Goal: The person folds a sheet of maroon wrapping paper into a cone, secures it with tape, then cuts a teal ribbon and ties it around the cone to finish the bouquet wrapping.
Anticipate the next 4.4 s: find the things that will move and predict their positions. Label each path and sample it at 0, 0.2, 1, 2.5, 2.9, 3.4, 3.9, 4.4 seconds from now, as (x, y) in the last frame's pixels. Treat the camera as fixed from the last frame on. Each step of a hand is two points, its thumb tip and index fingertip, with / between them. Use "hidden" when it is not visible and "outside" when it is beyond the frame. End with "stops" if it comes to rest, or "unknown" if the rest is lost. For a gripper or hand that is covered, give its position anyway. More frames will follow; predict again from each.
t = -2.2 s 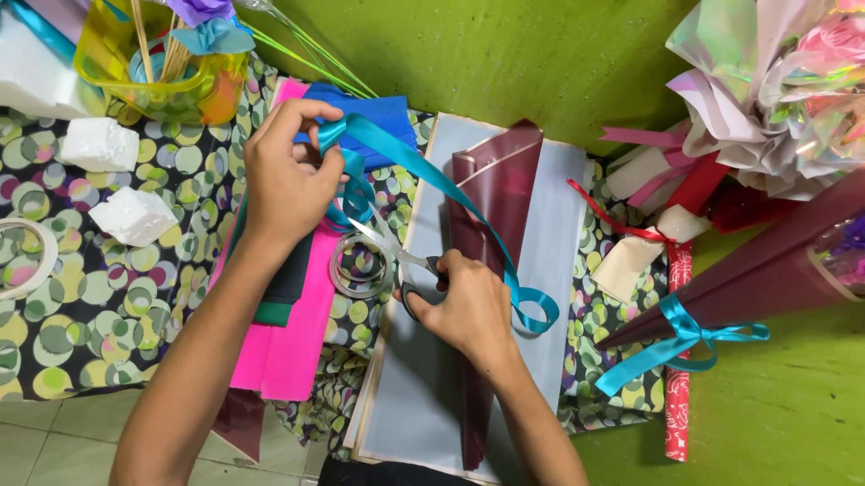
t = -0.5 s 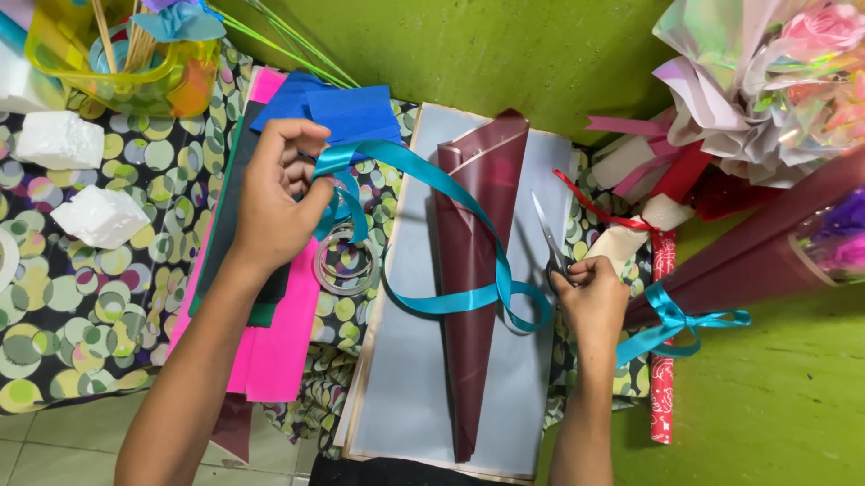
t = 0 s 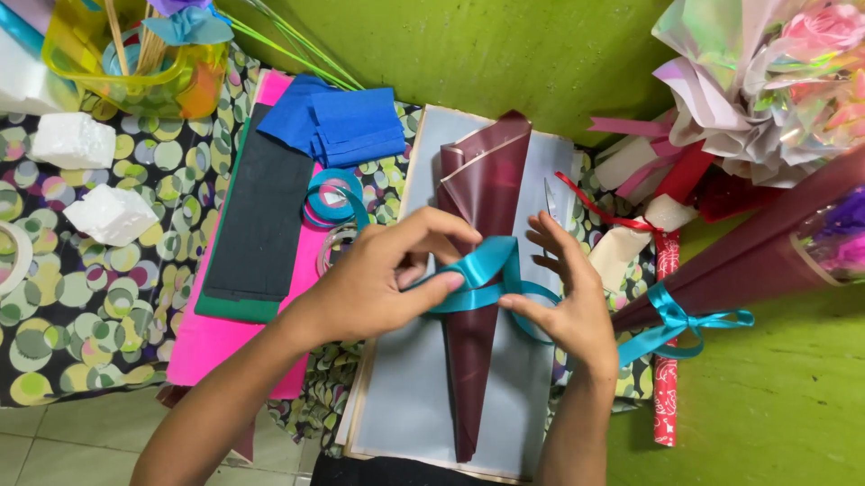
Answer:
maroon wrapping paper cone: (476, 240) (476, 240) (476, 240) (476, 240) (476, 240) (489, 252) (496, 250) (489, 239)
length of teal satin ribbon: (487, 277) (515, 296) (542, 287) (489, 296) (576, 300) (559, 272) (545, 289) (542, 289)
left hand: (455, 278)/(477, 236) (495, 308)/(522, 280) (446, 281)/(438, 265) (464, 291)/(459, 273) (453, 261)/(428, 265) (475, 272)/(456, 251) (492, 305)/(446, 246) (464, 266)/(443, 299)
right hand: (496, 299)/(543, 214) (515, 259)/(499, 251) (722, 264)/(728, 241) (511, 298)/(516, 309) (645, 281)/(651, 293) (511, 281)/(502, 272) (495, 319)/(475, 271) (463, 317)/(471, 268)

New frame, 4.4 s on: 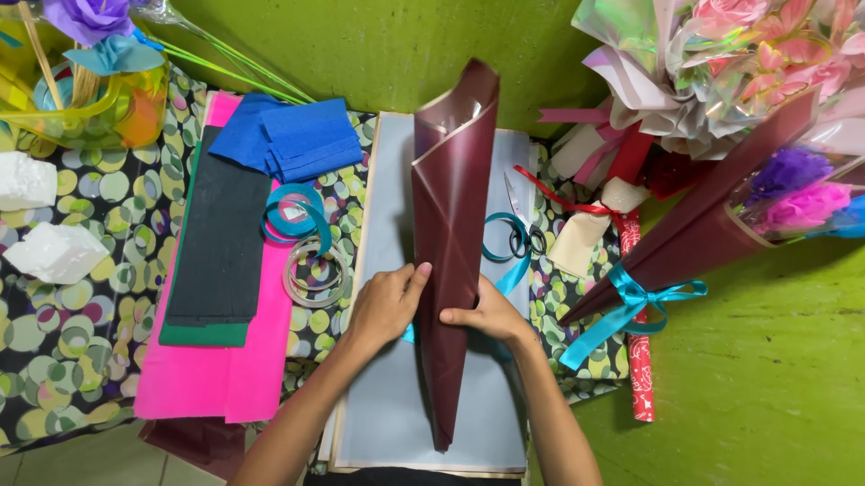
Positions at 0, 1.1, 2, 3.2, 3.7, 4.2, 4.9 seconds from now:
maroon wrapping paper cone: (449, 236) (447, 255) (432, 244) (421, 253) (421, 253) (421, 253) (410, 274)
length of teal satin ribbon: (508, 281) (482, 277) (467, 274) (465, 294) (462, 290) (457, 291) (468, 250)
left hand: (428, 266)/(413, 300) (331, 220)/(327, 210) (340, 229)/(355, 217) (270, 202)/(287, 216) (309, 194)/(321, 196) (343, 190)/(360, 190) (399, 138)/(413, 139)
right hand: (433, 315)/(439, 267) (534, 300)/(546, 288) (602, 236)/(590, 221) (691, 282)/(699, 223) (510, 271)/(511, 273) (486, 292)/(480, 283) (649, 142)/(674, 56)

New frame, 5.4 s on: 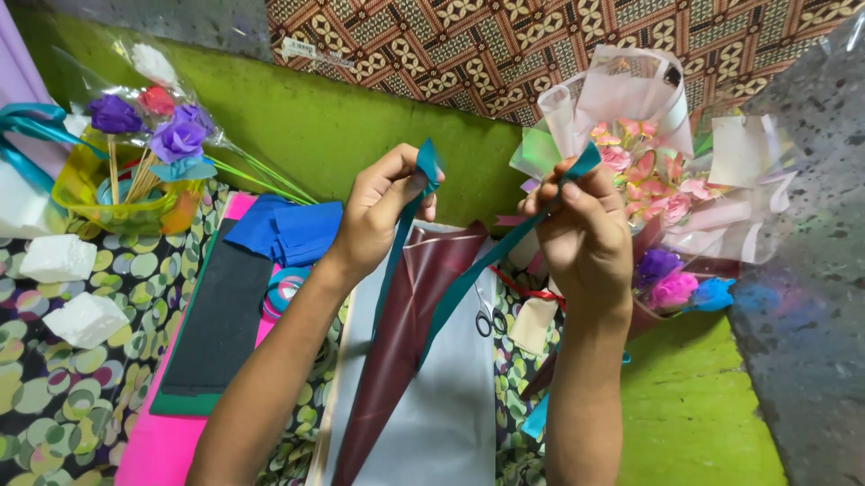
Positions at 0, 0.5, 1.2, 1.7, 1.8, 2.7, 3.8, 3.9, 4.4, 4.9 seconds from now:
maroon wrapping paper cone: (406, 331) (420, 328) (413, 336) (400, 338) (401, 335) (398, 332) (425, 325) (435, 326) (457, 339) (456, 333)
length of teal satin ribbon: (453, 294) (472, 259) (466, 267) (453, 275) (454, 274) (455, 278) (467, 241) (468, 241) (477, 251) (443, 237)
left hand: (425, 173)/(442, 176) (480, 161)/(491, 190) (489, 142)/(501, 182) (507, 149)/(523, 173) (507, 158)/(522, 181) (526, 225)/(519, 229) (504, 191)/(496, 210) (510, 193)/(500, 210) (515, 191)/(519, 201) (474, 171)/(491, 178)
right hand: (573, 188)/(565, 165) (522, 177)/(512, 163) (522, 140)/(513, 140) (526, 128)/(516, 122) (532, 128)/(521, 120) (588, 128)/(569, 127) (540, 234)/(522, 241) (547, 227)/(527, 230) (561, 230)/(553, 228) (586, 220)/(581, 208)

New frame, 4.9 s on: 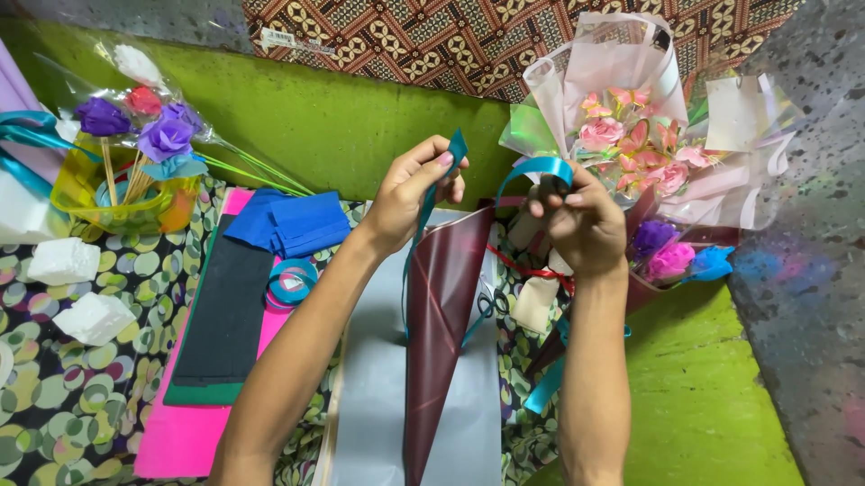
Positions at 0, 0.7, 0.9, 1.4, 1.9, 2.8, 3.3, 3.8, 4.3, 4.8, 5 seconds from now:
length of teal satin ribbon: (423, 223) (455, 239) (455, 240) (462, 253) (462, 225) (448, 255) (422, 307) (433, 312) (420, 325) stops
left hand: (449, 154)/(468, 160) (505, 180)/(502, 177) (502, 176)/(501, 171) (495, 206)/(498, 194) (479, 211)/(473, 185) (391, 244)/(390, 234) (341, 279)/(342, 261) (411, 311)/(409, 298) (390, 301)/(383, 309) (373, 316)/(379, 298) (405, 307)/(408, 302)
right hand: (568, 198)/(563, 186) (494, 218)/(481, 202) (484, 211)/(471, 197) (503, 187)/(530, 172) (504, 224)/(490, 207) (582, 231)/(562, 238) (520, 269)/(565, 267) (448, 318)/(466, 309) (464, 328)/(475, 341) (480, 303)/(484, 308) (436, 329)/(449, 329)

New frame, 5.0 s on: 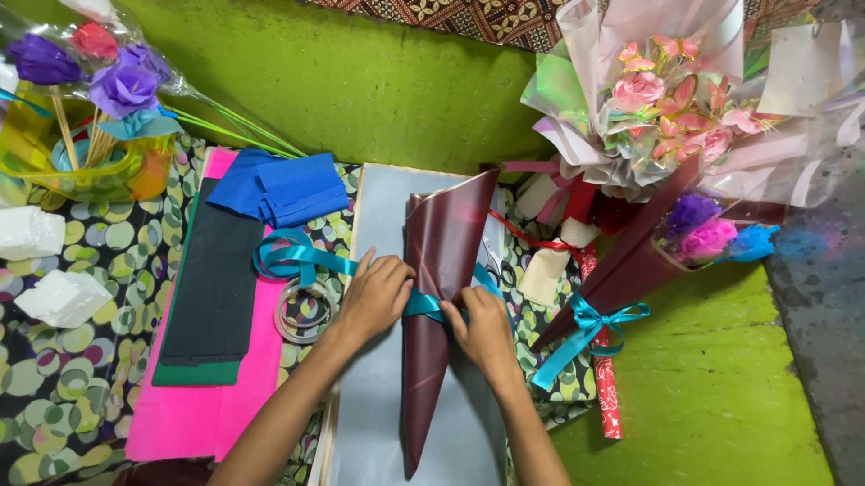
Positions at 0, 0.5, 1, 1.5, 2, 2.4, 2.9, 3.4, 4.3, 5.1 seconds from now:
maroon wrapping paper cone: (435, 294) (433, 293) (440, 296) (432, 296) (431, 287) (439, 285) (438, 289) (435, 293) (441, 290) (449, 282)
length of teal satin ribbon: (426, 305) (436, 301) (432, 312) (425, 316) (426, 297) (437, 308) (444, 307) stops
left hand: (409, 282)/(412, 276) (424, 300)/(415, 292) (413, 300)/(396, 308) (399, 313)/(397, 313) (406, 290)/(404, 296) (434, 308)/(427, 303) (433, 307)/(406, 270) (437, 306)/(411, 269) (428, 309)/(407, 307) (425, 294)/(414, 305)
right hand: (442, 305)/(456, 305) (443, 306)/(471, 303) (454, 322)/(467, 328) (443, 328)/(457, 330) (445, 310)/(456, 307) (431, 320)/(452, 287) (422, 314)/(455, 278) (436, 320)/(464, 279) (445, 324)/(474, 327) (454, 322)/(468, 296)

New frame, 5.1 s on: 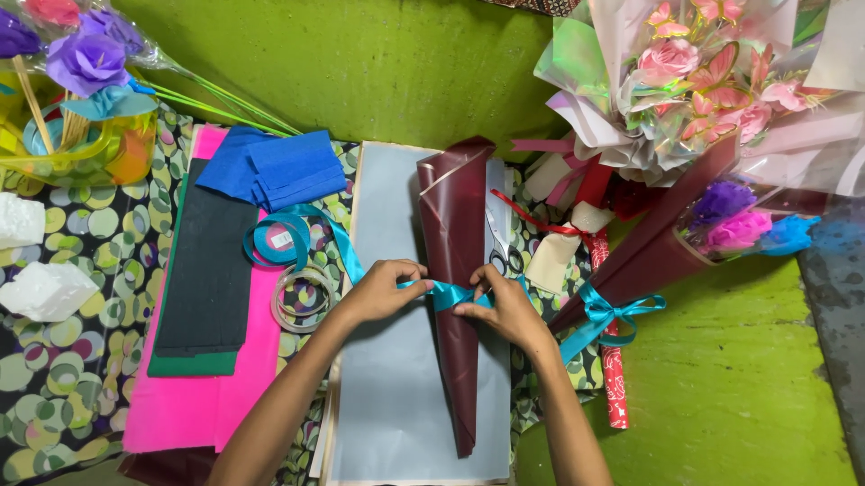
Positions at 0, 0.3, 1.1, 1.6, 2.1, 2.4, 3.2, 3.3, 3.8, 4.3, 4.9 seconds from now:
maroon wrapping paper cone: (453, 273) (453, 271) (446, 269) (439, 278) (432, 280) (430, 278) (435, 279) (435, 280) (439, 277) (444, 274) (438, 284)
length of teal satin ribbon: (447, 294) (446, 291) (439, 296) (432, 295) (418, 299) (414, 302) (428, 307) (429, 305) (429, 304) (433, 301) (441, 296)
left hand: (427, 286)/(415, 297) (424, 283)/(412, 294) (410, 284)/(403, 291) (417, 286)/(405, 296) (390, 288)/(382, 299) (379, 292)/(368, 299) (418, 293)/(406, 294) (417, 290)/(401, 298) (408, 288)/(391, 303) (416, 291)/(417, 303) (422, 290)/(408, 307)
right hand: (458, 314)/(473, 287) (469, 309)/(477, 305) (481, 315)/(484, 311) (463, 309)/(465, 291) (449, 295)/(464, 322) (451, 305)/(469, 318) (448, 307)/(459, 322) (452, 304)/(459, 322) (464, 301)/(479, 321) (439, 304)/(458, 310) (458, 286)/(454, 284)

